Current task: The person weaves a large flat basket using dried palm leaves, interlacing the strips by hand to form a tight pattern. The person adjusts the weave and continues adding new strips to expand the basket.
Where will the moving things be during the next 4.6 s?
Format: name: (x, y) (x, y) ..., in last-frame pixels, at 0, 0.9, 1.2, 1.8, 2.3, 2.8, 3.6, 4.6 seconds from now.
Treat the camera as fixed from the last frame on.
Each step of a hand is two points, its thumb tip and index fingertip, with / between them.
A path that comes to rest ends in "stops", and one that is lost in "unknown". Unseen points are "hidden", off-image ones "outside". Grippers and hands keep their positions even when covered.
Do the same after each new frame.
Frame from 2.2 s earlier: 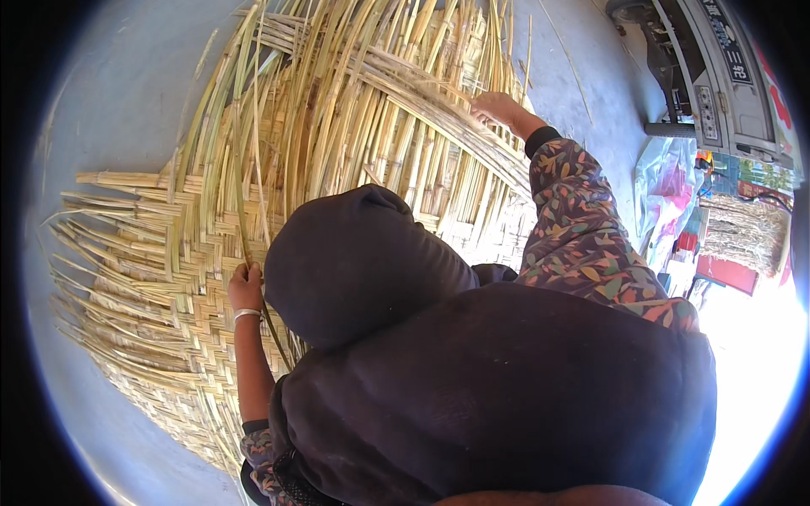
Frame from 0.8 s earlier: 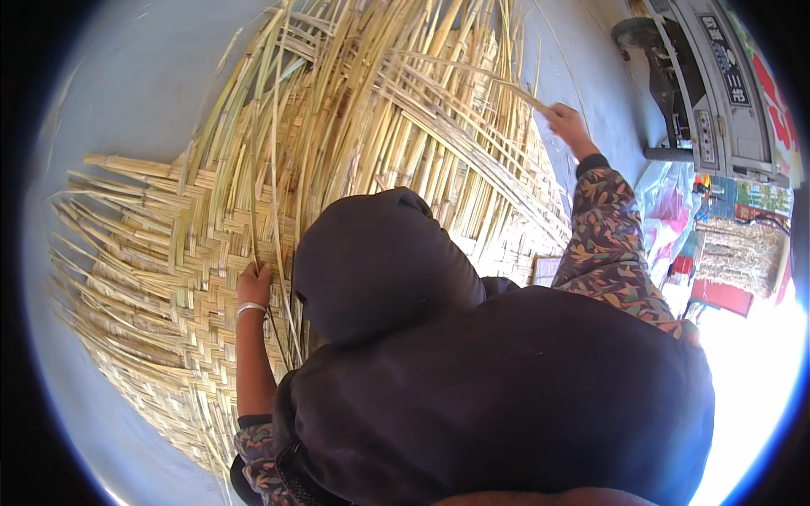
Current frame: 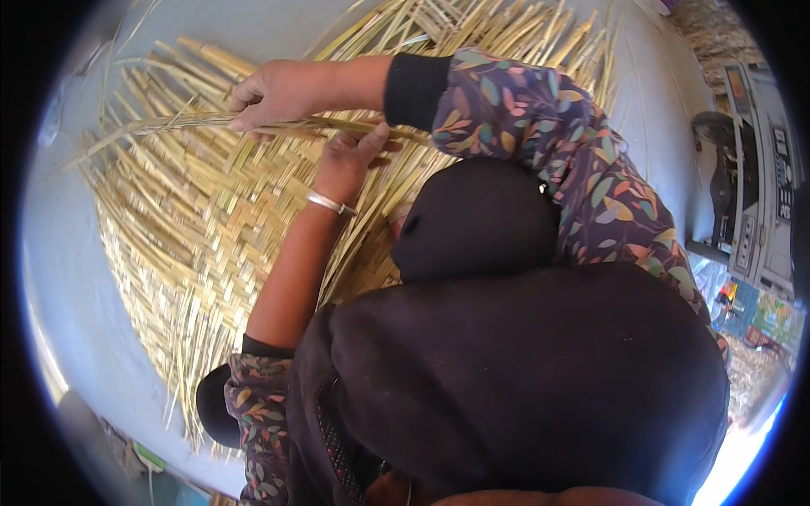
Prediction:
long dried palm leaf strip: (310, 124) (201, 156) (136, 181) (190, 232) (202, 266) (207, 283) (229, 289) (240, 290)
left hand: (383, 128)/(387, 126) (110, 325)/(113, 323) (143, 357)/(143, 349) (150, 341)/(151, 334) (182, 296)/(187, 290) (200, 301)/(200, 293) (221, 300)/(220, 287) (226, 295)/(228, 293)
right hand: (237, 127)/(248, 123) (466, 2)/outside outside (207, 202)/(212, 188) (215, 255)/(220, 239) (202, 283)/(214, 276) (231, 291)/(237, 283) (247, 293)/(262, 279)

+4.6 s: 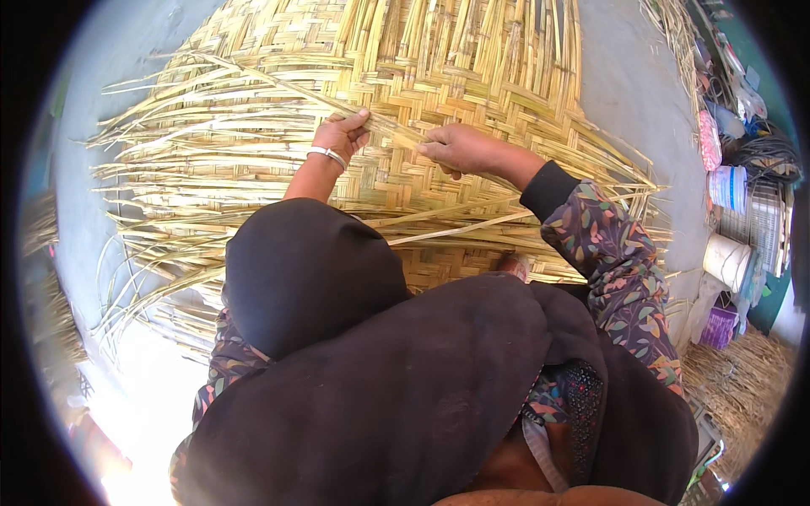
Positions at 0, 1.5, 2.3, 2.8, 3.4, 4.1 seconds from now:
long dried palm leaf strip: (395, 132) (417, 122) (391, 126) (443, 73) (424, 41) (422, 36)
bunch of partly woven palm strips: (359, 32) (359, 32) (359, 32) (359, 32) (359, 32) outside
left hand: (364, 110)/(364, 111) (315, 80)/(315, 77) outside (362, 7)/(331, 1) (359, 28)/(351, 27) outside/(387, 2)
right hand: (419, 150)/(434, 161) (503, 172)/(504, 169) (463, 162)/(463, 161) (442, 85)/(442, 80) (421, 25)/(423, 23) (414, 17)/(418, 24)

